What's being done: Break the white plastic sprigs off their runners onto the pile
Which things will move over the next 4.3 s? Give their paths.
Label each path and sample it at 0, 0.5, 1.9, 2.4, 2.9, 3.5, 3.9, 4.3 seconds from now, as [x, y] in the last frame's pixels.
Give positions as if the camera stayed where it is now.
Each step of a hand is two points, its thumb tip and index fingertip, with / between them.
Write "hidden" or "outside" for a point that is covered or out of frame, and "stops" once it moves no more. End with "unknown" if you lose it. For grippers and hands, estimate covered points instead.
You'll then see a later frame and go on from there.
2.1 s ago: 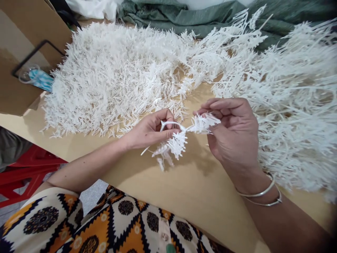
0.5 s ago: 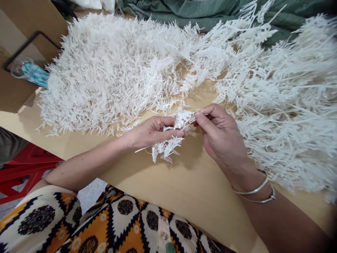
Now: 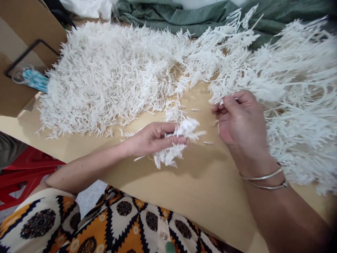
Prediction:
white plastic runner with sprigs: [175, 139] [166, 128] [169, 129] [173, 130] [169, 126] [170, 128] [168, 130] [173, 133]
left hand: [187, 140]/[187, 143] [178, 118]/[177, 127] [179, 123]/[169, 128] [183, 126]/[175, 129] [180, 117]/[176, 122] [180, 121]/[170, 126] [177, 119]/[166, 125] [179, 125]/[178, 125]
right hand: [215, 97]/[221, 103] [181, 124]/[179, 115] [185, 123]/[181, 123] [201, 110]/[196, 109] [179, 123]/[178, 118] [181, 126]/[185, 127] [178, 132]/[180, 135] [198, 108]/[204, 110]

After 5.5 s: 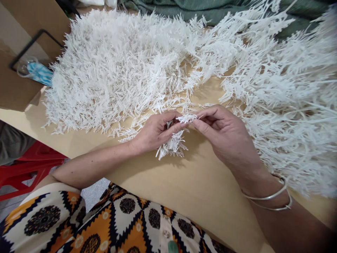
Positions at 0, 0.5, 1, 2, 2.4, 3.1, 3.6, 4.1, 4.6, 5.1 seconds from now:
white plastic runner with sprigs: [175, 134] [182, 152] [177, 139] [176, 141] [176, 143] [169, 119] [173, 112] [179, 117] [182, 117] [176, 119]
left hand: [188, 126]/[186, 124] [196, 147]/[189, 148] [188, 130]/[182, 133] [190, 128]/[185, 133] [193, 137]/[186, 141] [166, 96]/[175, 90] [165, 113]/[172, 75] [181, 121]/[178, 88] [167, 114]/[174, 93] [181, 111]/[177, 101]
right hand: [190, 122]/[195, 120] [213, 105]/[223, 105] [185, 126]/[186, 120] [205, 112]/[200, 108] [197, 116]/[201, 123] [206, 111]/[195, 109] [189, 125]/[181, 122] [173, 136]/[189, 115] [210, 111]/[194, 117] [188, 119]/[188, 134]

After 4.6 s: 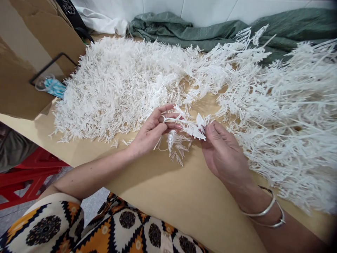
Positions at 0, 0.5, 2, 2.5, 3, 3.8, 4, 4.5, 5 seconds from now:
white plastic runner with sprigs: [182, 130] [176, 131] [176, 139] [176, 141] [176, 141] [177, 146] [178, 145] [181, 152] [178, 84]
left hand: [168, 126]/[175, 108] [181, 125]/[178, 116] [186, 133]/[173, 132] [188, 139]/[174, 134] [183, 136]/[175, 134] [185, 141]/[190, 141] [182, 144]/[190, 144] [191, 149]/[196, 147] [187, 26]/[198, 50]
right hand: [207, 125]/[193, 131] [188, 132]/[188, 145] [186, 135]/[188, 128] [198, 128]/[198, 130] [209, 122]/[210, 110] [197, 127]/[203, 128] [203, 122]/[210, 125] [209, 122]/[209, 117] [193, 86]/[210, 67]

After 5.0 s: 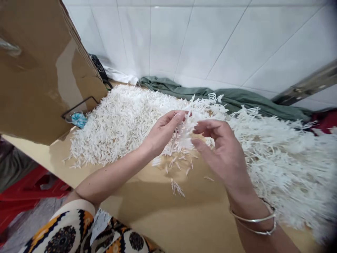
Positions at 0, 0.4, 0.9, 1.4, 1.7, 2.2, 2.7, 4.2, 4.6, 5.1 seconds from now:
white plastic runner with sprigs: [182, 134] [198, 107] [207, 109] [204, 111] [205, 110] [202, 106] [193, 106] [196, 116] [191, 109] [195, 111]
left hand: [186, 112]/[191, 118] [192, 90]/[203, 96] [203, 99]/[204, 100] [199, 102]/[201, 103] [203, 109]/[201, 107] [206, 105]/[202, 105] [191, 102]/[184, 103] [208, 112]/[198, 117] [203, 110]/[193, 115] [205, 111]/[195, 119]
right hand: [191, 137]/[198, 126] [206, 106]/[208, 109] [221, 104]/[224, 102] [209, 108]/[214, 108] [213, 109]/[219, 107] [198, 115]/[201, 112] [201, 112]/[207, 111] [209, 108]/[208, 111] [198, 116]/[197, 104] [205, 108]/[202, 112]

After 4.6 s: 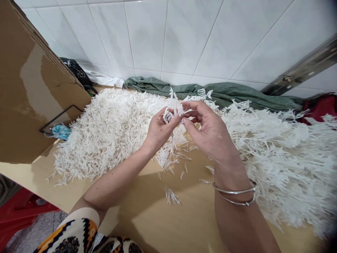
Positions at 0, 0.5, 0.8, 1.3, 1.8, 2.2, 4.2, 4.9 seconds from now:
left hand: [187, 113]/[178, 118] [189, 114]/[181, 123] [187, 112]/[179, 121] [189, 116]/[177, 126] [183, 114]/[175, 125] [184, 113]/[176, 121] stops
right hand: [183, 119]/[180, 106] [189, 110]/[187, 114] [188, 107]/[185, 113] [184, 114]/[189, 119] [181, 115]/[186, 114] [180, 115]/[186, 116] [181, 114]/[186, 121] [184, 117]/[189, 119]

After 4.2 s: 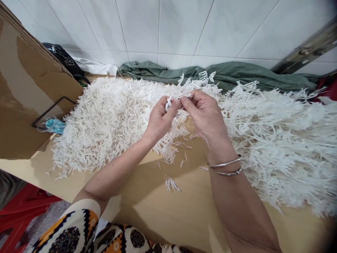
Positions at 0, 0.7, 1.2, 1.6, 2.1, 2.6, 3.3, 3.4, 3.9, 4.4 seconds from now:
white plastic runner with sprigs: [175, 103] [177, 101] [186, 94] [174, 98] [170, 99] [175, 104] [173, 105] [173, 104] [173, 100] [177, 101]
left hand: [179, 100]/[176, 107] [186, 100]/[175, 108] [189, 102]/[185, 110] [182, 100]/[178, 102] [178, 96]/[170, 103] [184, 102]/[178, 106] [177, 94]/[172, 103] [177, 95]/[172, 103] [188, 99]/[179, 109] [188, 95]/[186, 107]
right hand: [179, 99]/[185, 106] [183, 102]/[188, 105] [192, 99]/[194, 97] [180, 105]/[183, 101] [173, 114]/[179, 102] [184, 98]/[191, 101] [182, 105]/[187, 102] [177, 111]/[185, 105] [189, 99]/[186, 102] [203, 99]/[200, 97]

